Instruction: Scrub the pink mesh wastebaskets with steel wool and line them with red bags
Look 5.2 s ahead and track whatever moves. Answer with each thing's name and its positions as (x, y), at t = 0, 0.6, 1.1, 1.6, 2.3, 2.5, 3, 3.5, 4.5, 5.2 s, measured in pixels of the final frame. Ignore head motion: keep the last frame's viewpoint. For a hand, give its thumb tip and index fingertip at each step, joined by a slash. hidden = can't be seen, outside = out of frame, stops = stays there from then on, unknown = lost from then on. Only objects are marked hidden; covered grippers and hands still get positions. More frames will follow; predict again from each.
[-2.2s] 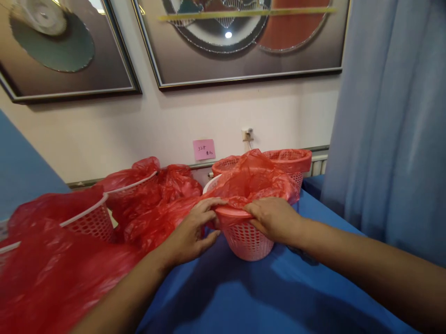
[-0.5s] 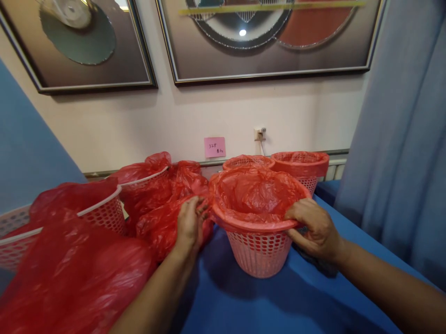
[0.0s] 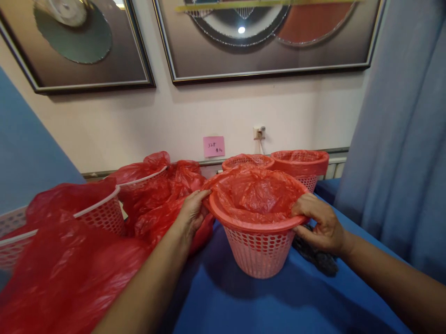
pink mesh wastebasket: (259, 238) (251, 235) (249, 235) (243, 232) (244, 233) (244, 233) (244, 233) (244, 238) (247, 241) (258, 239)
red plastic liner bag: (256, 195) (258, 192) (253, 194) (247, 196) (245, 195) (245, 194) (244, 194) (246, 198) (243, 204) (257, 205)
left hand: (216, 191)/(213, 191) (223, 207)/(222, 209) (208, 195)/(208, 202) unknown
right hand: (293, 223)/(297, 223) (255, 232)/(245, 219) (271, 225)/(259, 219) (272, 230)/(265, 228) (273, 225)/(269, 224) (274, 223)/(268, 223) (269, 225)/(269, 221) (267, 238)/(262, 238) (288, 214)/(280, 216) (309, 209)/(298, 194)

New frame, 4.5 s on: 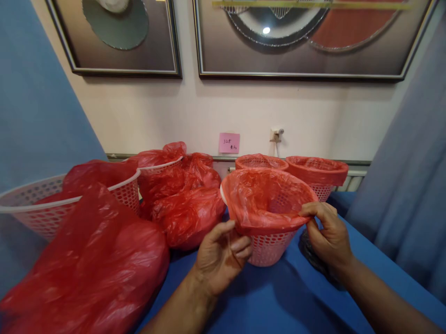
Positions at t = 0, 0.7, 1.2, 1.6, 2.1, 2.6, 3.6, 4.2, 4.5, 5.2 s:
pink mesh wastebasket: (268, 237) (274, 237) (270, 234) (270, 234) (268, 235) (275, 247) (282, 247) stops
red plastic liner bag: (265, 200) (276, 204) (276, 199) (275, 199) (276, 199) (281, 206) (279, 203) (282, 209) stops
left hand: (241, 225)/(237, 223) (253, 231)/(251, 231) (237, 209)/(233, 207) (230, 198)/(233, 204) (236, 215)/(234, 216) (237, 209)/(232, 209) (268, 237)/(263, 236) (252, 187)/(247, 180) (251, 170)/(245, 175) (253, 226)/(258, 206)
right hand: (309, 216)/(301, 217) (330, 215)/(321, 198) (291, 223)/(287, 215) (304, 221)/(302, 205) (290, 224)/(285, 217) (317, 246)/(311, 230) (301, 240)/(291, 213) (297, 231)/(303, 237) (303, 231)/(293, 220) (334, 191)/(321, 177)

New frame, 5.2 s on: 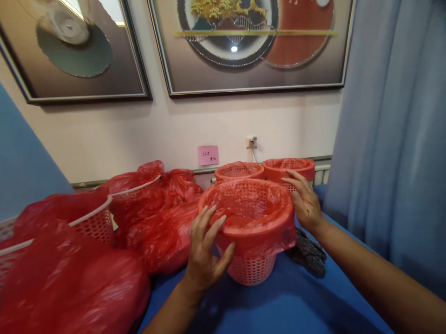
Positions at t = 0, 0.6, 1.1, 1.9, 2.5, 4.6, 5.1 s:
pink mesh wastebasket: (249, 256) (248, 255) (247, 255) (290, 200) (340, 213) (304, 214) (304, 214)
red plastic liner bag: (248, 215) (247, 213) (246, 215) (300, 160) (346, 187) (299, 187) (299, 187)
filled red trash bag: (59, 209) (59, 209) (59, 209) (59, 209) (59, 209) (59, 209) (28, 221)
left hand: (227, 238)/(225, 218) (227, 246)/(226, 232) (225, 255)/(207, 232) (229, 258)/(228, 250) (240, 269)/(242, 264) unknown
right hand: (291, 192)/(282, 181) (263, 241)/(255, 229) (285, 224)/(276, 210) (371, 185)/(374, 189) (368, 200)/(384, 206) (245, 280)/(241, 277) (244, 283)/(240, 283)

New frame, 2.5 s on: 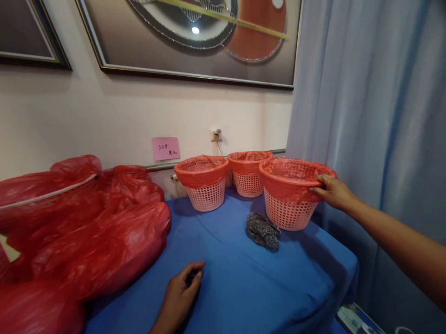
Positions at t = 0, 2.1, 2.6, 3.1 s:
pink mesh wastebasket: (291, 199) (253, 205) stops
red plastic liner bag: (294, 177) (256, 180) stops
pale pink mesh wastebasket: (3, 264) hidden hidden outside
right hand: (308, 187)/(318, 190) (209, 281)/(206, 279) (209, 284)/(204, 285) (210, 286)/(204, 287)

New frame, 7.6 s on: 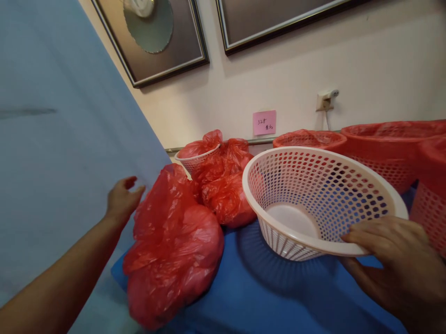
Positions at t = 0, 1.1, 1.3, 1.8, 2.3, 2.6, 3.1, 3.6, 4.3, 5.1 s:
pale pink mesh wastebasket: (310, 202) (332, 217) (337, 211) (316, 200) (316, 193) (318, 195) (306, 197) (304, 196) (318, 192) hidden
gray steel wool scrubber: hidden (407, 243) (397, 230) (430, 231) (325, 202) (325, 214) (352, 202) (379, 202) (333, 217) (350, 206)
left hand: (149, 175)/(140, 173) (324, 232)/(307, 214) (322, 241)/(311, 227) (309, 247)/(309, 239) (326, 233)/(326, 227) (321, 244)/(325, 242) (319, 244)/(328, 233) (316, 247)/(325, 232) (324, 253)/(325, 227) unknown
right hand: (337, 243)/(343, 242) (418, 250)/(399, 234) (389, 233)/(385, 219) (421, 234)/outside (325, 234)/(321, 214) (332, 245)/(318, 234) (347, 227)/(349, 204) (374, 204)/(383, 189) (342, 251)/(342, 229) (352, 233)/(358, 212)

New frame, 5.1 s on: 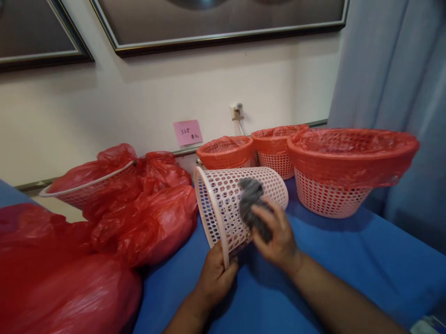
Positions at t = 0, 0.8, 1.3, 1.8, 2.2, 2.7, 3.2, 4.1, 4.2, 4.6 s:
pale pink mesh wastebasket: hidden (238, 197) (233, 199) (230, 204) (231, 204) (236, 198) (234, 196) (231, 204) (229, 203) (235, 197)
gray steel wool scrubber: (253, 206) (237, 224) (239, 228) (265, 199) (258, 200) (241, 218) (238, 227) (284, 194) (283, 196) (235, 230)
right hand: (260, 230)/(256, 211) (254, 245)/(238, 231) (250, 257)/(237, 242) (266, 218)/(266, 197) (262, 219)/(260, 200) (251, 247)/(241, 228) (248, 266)/(233, 247) (277, 197)/(283, 182) (277, 198)/(284, 182) (251, 257)/(233, 242)

